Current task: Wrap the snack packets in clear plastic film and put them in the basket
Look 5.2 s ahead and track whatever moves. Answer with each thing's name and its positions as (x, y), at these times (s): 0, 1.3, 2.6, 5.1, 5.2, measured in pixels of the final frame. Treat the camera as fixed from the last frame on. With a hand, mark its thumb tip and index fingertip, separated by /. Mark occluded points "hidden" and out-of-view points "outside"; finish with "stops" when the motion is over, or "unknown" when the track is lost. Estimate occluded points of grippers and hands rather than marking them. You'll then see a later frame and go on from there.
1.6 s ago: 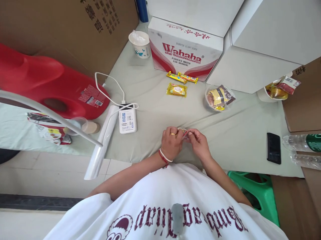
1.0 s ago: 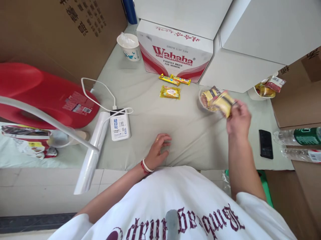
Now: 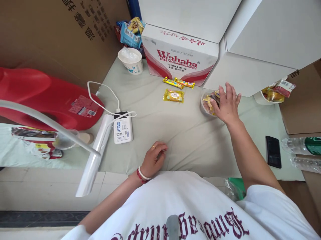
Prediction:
film-wrapped yellow and brown snack packet: (216, 97) (225, 95) stops
white paper cup: (132, 61) (137, 109) (157, 129) hidden hidden
wad of folded plastic film: (129, 54) (153, 113) (198, 85) (201, 89) (201, 89)
left hand: (162, 152)/(168, 150) (152, 139)/(153, 130) (158, 132)/(151, 124) (147, 53)/(141, 51) (145, 55)/(141, 52)
right hand: (209, 103)/(214, 90) (174, 128)/(167, 129) (197, 93)/(203, 80) (225, 140)/(225, 137) (226, 140)/(225, 137)

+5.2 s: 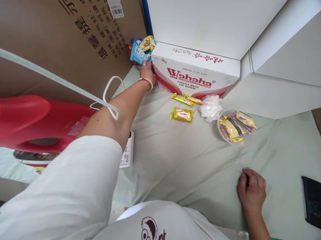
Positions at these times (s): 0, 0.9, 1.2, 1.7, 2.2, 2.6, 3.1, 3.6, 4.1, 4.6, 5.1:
small clear plastic tub: (233, 128) (233, 128) (233, 128) (233, 128) (233, 128) (236, 129) (264, 132) (271, 132) stops
pink translucent plastic bowl: (140, 59) (153, 113) (185, 142) (197, 113) (202, 119) (194, 142) (197, 193) (199, 189) (200, 188) (204, 193) (269, 193)
heap of assorted snack packets: (142, 49) (153, 104) (183, 134) (195, 112) (185, 115) stops
light blue snack packet: hidden hidden hidden hidden hidden hidden (191, 171) (188, 171) (228, 141) (213, 127) (213, 127)
golden yellow snack packet: hidden hidden hidden hidden hidden hidden (211, 183) (207, 167) (243, 164) (235, 131) (235, 131)
left hand: (156, 71)/(152, 68) (160, 126)/(159, 123) (178, 160)/(172, 155) (177, 117)/(176, 124) (170, 126)/(169, 127) (167, 139)/(169, 135) (187, 171)/(180, 164) (176, 177)/(187, 155) (177, 179)/(185, 157) (181, 182)/(188, 162) (201, 179)/(201, 174)
right hand: (243, 175)/(243, 171) (243, 175)/(242, 171) (244, 175)/(242, 171) (244, 175)/(242, 171) (249, 175)/(248, 171) (233, 145)/(233, 139) (266, 148)/(264, 145) (194, 184)/(189, 164) (226, 153)/(227, 134) (234, 191)/(231, 174) (295, 219)/(294, 212)

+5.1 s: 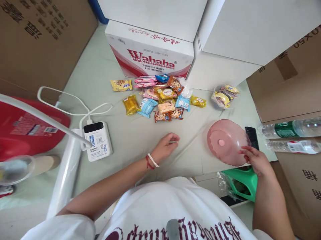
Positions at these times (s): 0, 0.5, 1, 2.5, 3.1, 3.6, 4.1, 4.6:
pink translucent plastic bowl: (229, 143) (243, 133) stops
clear plastic film sheet: hidden hidden (196, 90) (172, 139) (171, 140) (180, 140) (182, 140) (181, 137)
left hand: (179, 144)/(180, 141) (151, 153)/(153, 154) (143, 164)/(143, 165) (172, 140)/(169, 139) (171, 139)/(169, 140) (156, 139)/(153, 141) (177, 138)/(176, 134) (143, 149)/(141, 149)
right hand: (242, 151)/(242, 148) (260, 129)/(260, 124) (199, 87)/(202, 89) (170, 142)/(168, 140) (175, 140)/(175, 141) (188, 132)/(191, 134) (194, 132)/(195, 132) (199, 126)/(201, 126)

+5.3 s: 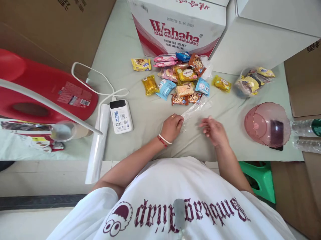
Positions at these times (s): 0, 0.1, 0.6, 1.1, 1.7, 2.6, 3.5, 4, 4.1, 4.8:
light blue snack packet: (203, 87) (203, 87) (203, 87) (203, 87) (203, 87) (203, 87) (201, 116) (228, 118) (221, 117) (198, 123)
clear plastic film sheet: (195, 111) (194, 111) (181, 119) (188, 119) (182, 131) (193, 124) (187, 127) (194, 128) (194, 129) (186, 131)
left hand: (181, 121)/(184, 122) (184, 122)/(186, 123) (163, 125)/(167, 120) (186, 118)/(184, 116) (158, 116)/(156, 121) (179, 128)/(182, 118) (173, 111)/(174, 113) (176, 128)/(180, 122) (177, 133)/(181, 124) (173, 142)/(173, 120)
right hand: (206, 116)/(203, 120) (192, 122)/(192, 123) (192, 125)/(194, 126) (193, 127)/(194, 128) (207, 136)/(205, 122) (211, 116)/(210, 119) (202, 122)/(204, 109) (225, 125)/(230, 113) (221, 121)/(218, 114) (201, 129)/(197, 118)

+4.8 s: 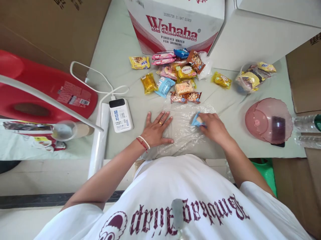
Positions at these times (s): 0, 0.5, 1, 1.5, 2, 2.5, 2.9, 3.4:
light blue snack packet: (198, 121) (186, 125) (189, 123) (189, 124) (195, 126) (190, 128) (185, 124) (184, 124)
clear plastic film sheet: (186, 129) (184, 126) (187, 124) (188, 119) (175, 116) (178, 123) (185, 124) (185, 124)
left hand: (173, 140)/(173, 118) (168, 137)/(172, 124) (163, 143)/(164, 146) (161, 111)/(159, 112) (188, 129)/(195, 124) (186, 131)/(193, 124) (175, 146)/(182, 146) (171, 136)/(167, 136)
right hand: (201, 127)/(197, 115) (193, 128)/(182, 118) (204, 143)/(200, 142) (215, 116)/(215, 117) (185, 106)/(179, 100) (193, 122)/(192, 124) (190, 131)/(188, 133) (192, 130)/(188, 133)

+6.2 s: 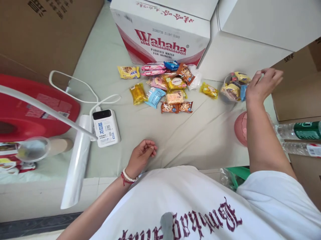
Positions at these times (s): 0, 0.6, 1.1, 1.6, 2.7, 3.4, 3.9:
clear plastic film sheet: hidden (198, 84) (200, 82) (186, 133) (188, 135) (166, 128) (176, 132)
left hand: (156, 146)/(155, 145) (132, 167)/(132, 167) (141, 162)/(142, 163) (180, 135)/(180, 139) (175, 129)/(176, 130) (144, 118)/(148, 123) (155, 131)/(160, 135)
right hand: (255, 78)/(256, 74) (201, 88)/(203, 89) (204, 85)/(206, 86) (192, 135)/(193, 137) unknown

